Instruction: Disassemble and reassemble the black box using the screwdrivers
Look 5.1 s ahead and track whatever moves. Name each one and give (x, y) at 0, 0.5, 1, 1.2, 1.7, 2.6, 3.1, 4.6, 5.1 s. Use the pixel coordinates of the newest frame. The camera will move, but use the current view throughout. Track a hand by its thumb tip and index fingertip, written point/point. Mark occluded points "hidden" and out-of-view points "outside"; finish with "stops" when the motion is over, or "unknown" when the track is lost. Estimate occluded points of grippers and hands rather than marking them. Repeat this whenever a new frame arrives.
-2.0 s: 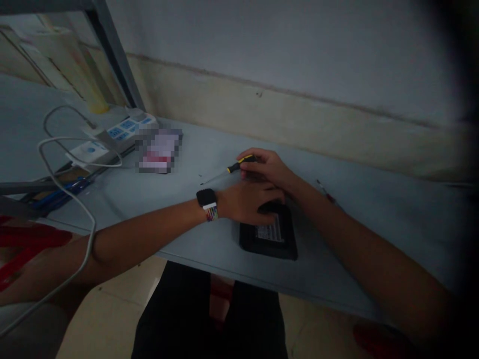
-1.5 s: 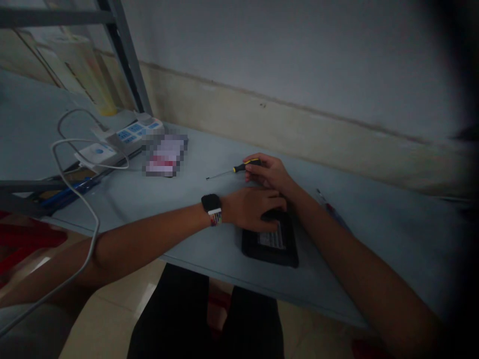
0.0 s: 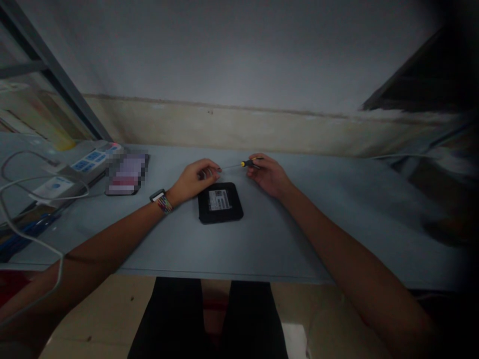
left hand: (219, 175)/(219, 172) (218, 172)/(217, 172) (217, 174)/(215, 175) (216, 175)/(215, 177) stops

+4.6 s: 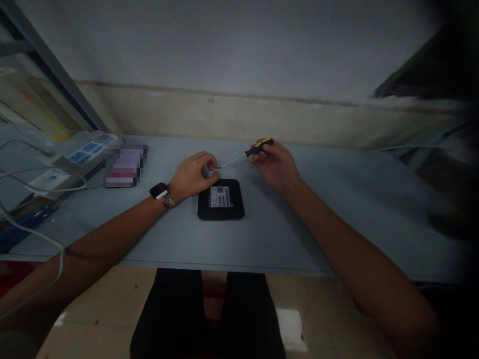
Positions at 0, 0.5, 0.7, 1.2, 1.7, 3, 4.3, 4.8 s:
black and yellow screwdriver: (249, 153) (248, 153) (248, 153) (252, 150) (264, 162) (243, 180) (248, 189) (243, 189)
tiny dark screw: (219, 168) (219, 168) (219, 168) (221, 165) (243, 199) hidden hidden hidden
left hand: (214, 173)/(215, 169) (216, 171)/(215, 171) (215, 171)/(215, 172) (211, 175)/(214, 168) (230, 196)/(237, 182) stops
right hand: (260, 145)/(260, 143) (259, 147)/(259, 143) (258, 148)/(258, 143) (265, 141)/(266, 138) (275, 138)/(264, 131) (245, 169)/(238, 159) (251, 166)/(257, 168) (255, 165)/(248, 164)

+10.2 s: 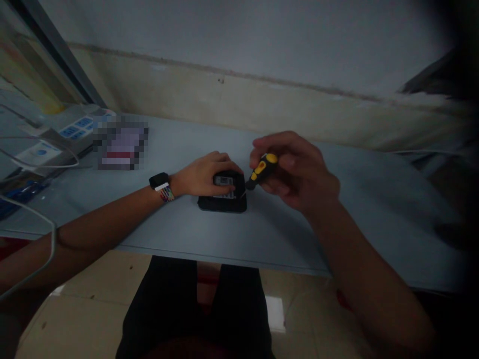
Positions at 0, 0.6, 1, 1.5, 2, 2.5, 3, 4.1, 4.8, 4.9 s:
black and yellow screwdriver: (252, 183) (254, 183) (250, 185) (253, 182) (254, 183) (253, 186) (280, 169) (270, 179) stops
black box with white label: (222, 190) (222, 191) (222, 191) (223, 190) (223, 190) (225, 190) (227, 191) (238, 192) stops
left hand: (232, 189)/(241, 175) (232, 189)/(239, 176) (232, 189)/(239, 175) (232, 189)/(240, 176) (233, 189)/(240, 176) (232, 189)/(240, 175) (233, 187)/(242, 173) (188, 136)/(177, 123) (208, 151)/(210, 147) (211, 154)/(212, 149)
right hand: (276, 158)/(259, 145) (265, 170)/(271, 155) (270, 163)/(256, 165) (266, 165)/(264, 152) (268, 167)/(271, 157) (268, 171)/(267, 161) (306, 128)/(306, 137) (249, 150)/(260, 154) (253, 143)/(262, 151) (253, 143)/(262, 150)

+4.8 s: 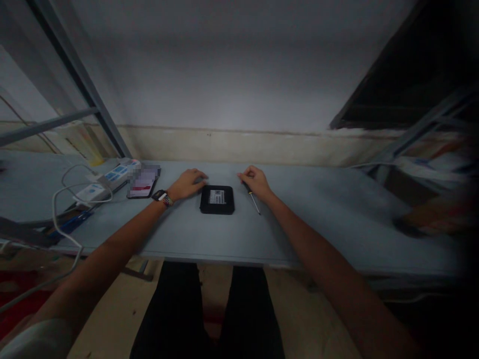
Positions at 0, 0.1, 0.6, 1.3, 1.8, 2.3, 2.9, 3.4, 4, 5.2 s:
left hand: (204, 181)/(206, 178) (206, 183)/(208, 179) (207, 184)/(213, 183) (209, 185)/(212, 188) (212, 190)/(214, 193) (213, 190)/(215, 193) (212, 190)/(215, 193) (214, 192)/(214, 193) (214, 191)/(214, 192) (218, 196)/(216, 194)
right hand: (236, 172)/(244, 177) (236, 172)/(244, 176) (236, 172)/(243, 175) (231, 178)/(238, 179) (231, 182)/(236, 182) (230, 181)/(235, 181) (231, 181)/(234, 182) (230, 181)/(234, 183) (234, 186)/(235, 184) (232, 182)/(236, 182)

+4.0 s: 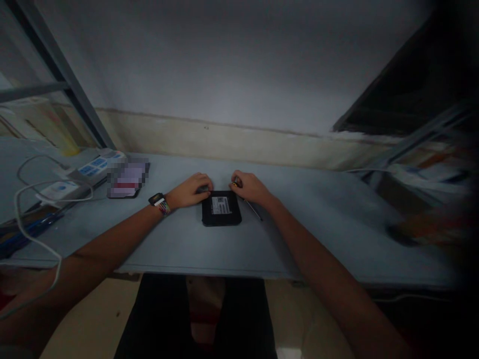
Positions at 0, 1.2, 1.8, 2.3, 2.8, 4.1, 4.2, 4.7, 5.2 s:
black and yellow screwdriver: (246, 200) (246, 200) (244, 187) (231, 177) (234, 176) (215, 183) stops
right hand: (231, 186)/(233, 184) (230, 182)/(233, 182) (238, 167)/(238, 172) (241, 161)/(243, 162) (243, 160)/(248, 159) (215, 166)/(222, 166) (217, 165)/(224, 165) (218, 167)/(220, 165) (221, 165)/(220, 166)

